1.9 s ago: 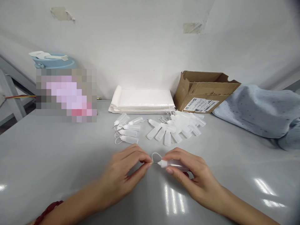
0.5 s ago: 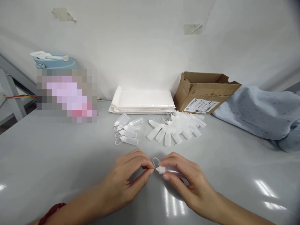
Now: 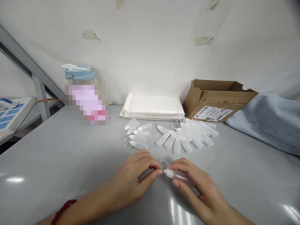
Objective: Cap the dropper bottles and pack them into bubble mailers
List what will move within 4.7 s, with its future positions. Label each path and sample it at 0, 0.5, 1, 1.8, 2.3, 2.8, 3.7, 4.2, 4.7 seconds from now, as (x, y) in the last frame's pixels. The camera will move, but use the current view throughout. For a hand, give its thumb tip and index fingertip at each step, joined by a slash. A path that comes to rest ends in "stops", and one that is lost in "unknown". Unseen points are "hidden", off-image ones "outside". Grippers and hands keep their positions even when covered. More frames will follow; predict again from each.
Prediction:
translucent dropper bottle with tethered cap: (178, 176) (175, 177) (141, 134) stops
translucent dropper bottle with tethered cap: (163, 129) (163, 129) (163, 129) (163, 129) (170, 138) (177, 157) (175, 163) (174, 165) (174, 168)
left hand: (159, 170)/(161, 175) (160, 172)/(160, 179) (132, 133)/(132, 136) (123, 125)/(125, 130) (137, 138)/(140, 135) (151, 158)/(155, 160) (152, 160)/(159, 162) (154, 163)/(160, 165) (154, 166)/(163, 169)
right hand: (177, 180)/(168, 172) (174, 182)/(164, 175) (182, 157)/(178, 142) (161, 132)/(161, 130) (174, 145)/(169, 136) (183, 164)/(175, 153) (182, 170)/(171, 158) (185, 173)/(172, 162) (184, 174)/(170, 164)

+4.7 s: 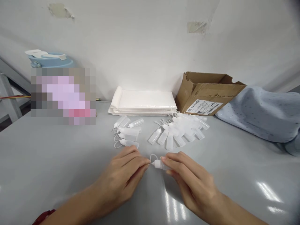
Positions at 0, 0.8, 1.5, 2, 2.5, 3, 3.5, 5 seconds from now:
translucent dropper bottle with tethered cap: (166, 165) (168, 166) (166, 165) (131, 124) stops
translucent dropper bottle with tethered cap: hidden hidden hidden hidden hidden (178, 134) (178, 133) (167, 156)
left hand: (145, 165)/(154, 166) (146, 169)/(153, 172) (145, 166)/(153, 170) (115, 124)/(117, 125) (111, 123)/(115, 119) (125, 135)/(130, 132) (131, 142)/(137, 141) (143, 153)/(148, 162)
right hand: (176, 170)/(162, 161) (178, 169)/(164, 165) (174, 170)/(160, 164) (170, 145)/(166, 135) (168, 144)/(167, 134) (181, 142)/(172, 138) (185, 139)/(184, 139) (177, 165)/(176, 166)

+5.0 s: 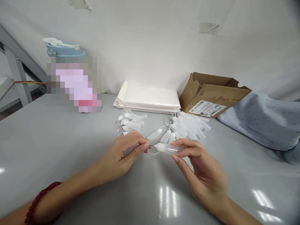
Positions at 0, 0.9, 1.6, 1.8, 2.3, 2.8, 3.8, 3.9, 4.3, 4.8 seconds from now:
translucent dropper bottle with tethered cap: (169, 149) (166, 153) (164, 154) (163, 156) (165, 152) (164, 154) (164, 153) (165, 154) (165, 152) (135, 118)
left hand: (146, 144)/(150, 153) (146, 149)/(153, 152) (145, 146)/(151, 151) (145, 148)/(151, 154) (144, 144)/(146, 150) (145, 148)/(146, 157) (144, 147)/(150, 152) (143, 145)/(149, 153) (146, 149)/(150, 150) (124, 118)/(125, 120)
right hand: (178, 158)/(176, 158) (176, 163)/(167, 154) (172, 160)/(167, 149) (171, 163)/(166, 152) (172, 160)/(168, 147) (171, 160)/(164, 151) (172, 158)/(165, 148) (173, 159)/(164, 148) (172, 158)/(166, 148) (168, 149)/(162, 141)

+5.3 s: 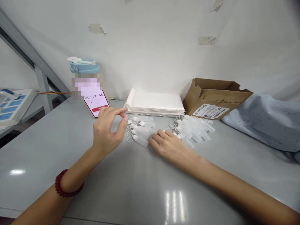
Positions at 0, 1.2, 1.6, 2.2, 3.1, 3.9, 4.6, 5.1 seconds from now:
translucent dropper bottle with tethered cap: hidden (176, 149) (184, 140) (182, 142) (176, 150) (177, 152) (177, 150) (175, 154)
left hand: (126, 117)/(129, 112) (158, 148)/(159, 156) (160, 148)/(158, 158) (156, 144)/(159, 137) (158, 149)/(165, 152) (158, 150)/(165, 151) (157, 150)/(162, 149) (155, 153)/(161, 154)
right hand: (158, 141)/(154, 146) (184, 154)/(183, 148) (192, 137)/(186, 139) (189, 141)/(182, 144) (184, 145)/(177, 149) (184, 150)/(180, 151) (182, 149)/(176, 149) (180, 155)/(175, 150)

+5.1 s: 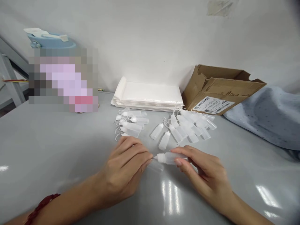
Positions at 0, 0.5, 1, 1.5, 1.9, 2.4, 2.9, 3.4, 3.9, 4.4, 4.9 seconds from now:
translucent dropper bottle with tethered cap: (171, 158) (170, 155) (169, 159) (169, 158) (157, 132) (140, 115) stops
translucent dropper bottle with tethered cap: (155, 166) (155, 166) (155, 166) (155, 166) (155, 166) (155, 164) (173, 152) (173, 156) (172, 158) (170, 160) (170, 162)
left hand: (147, 157)/(153, 160) (145, 152)/(150, 156) (145, 155)/(150, 160) (147, 156)/(150, 155) (133, 137)/(136, 141) (140, 156)/(147, 153) (143, 151)/(146, 146) (144, 152)/(150, 157) (145, 153)/(153, 157) (145, 155)/(154, 159) (146, 158)/(157, 162)
right hand: (178, 160)/(171, 154) (176, 158)/(169, 152) (174, 162)/(164, 155) (175, 158)/(163, 157) (166, 163)/(167, 137) (157, 174)/(145, 169) (178, 158)/(171, 157) (175, 159)/(166, 152) (175, 164)/(165, 152) (180, 166)/(164, 156) (182, 168)/(163, 160)

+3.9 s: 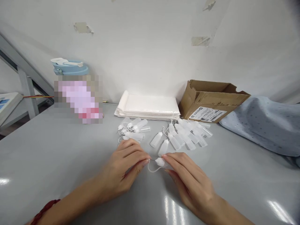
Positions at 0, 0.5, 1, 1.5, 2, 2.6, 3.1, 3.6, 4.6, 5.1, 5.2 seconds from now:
translucent dropper bottle with tethered cap: (167, 163) (166, 165) (166, 167) (166, 167) (164, 172) (141, 129) hidden hidden hidden hidden hidden
translucent dropper bottle with tethered cap: (156, 139) (156, 139) (156, 139) (156, 139) (156, 139) (156, 139) (156, 137) (165, 129) (155, 138) stops
left hand: (145, 160)/(152, 164) (145, 162)/(153, 166) (146, 165)/(156, 168) (145, 167)/(156, 167) (147, 171)/(154, 178) (125, 130)/(129, 127) (129, 135)/(135, 132) (131, 140)/(138, 135) (137, 143)/(139, 147) stops
right hand: (172, 170)/(162, 158) (176, 172)/(162, 162) (178, 173)/(161, 165) (177, 173)/(161, 165) (180, 181)/(161, 172) (165, 163)/(163, 145) (158, 143)/(153, 144) (169, 132)/(163, 131) (161, 141)/(166, 142) (160, 142)/(166, 145) (161, 142)/(167, 145)

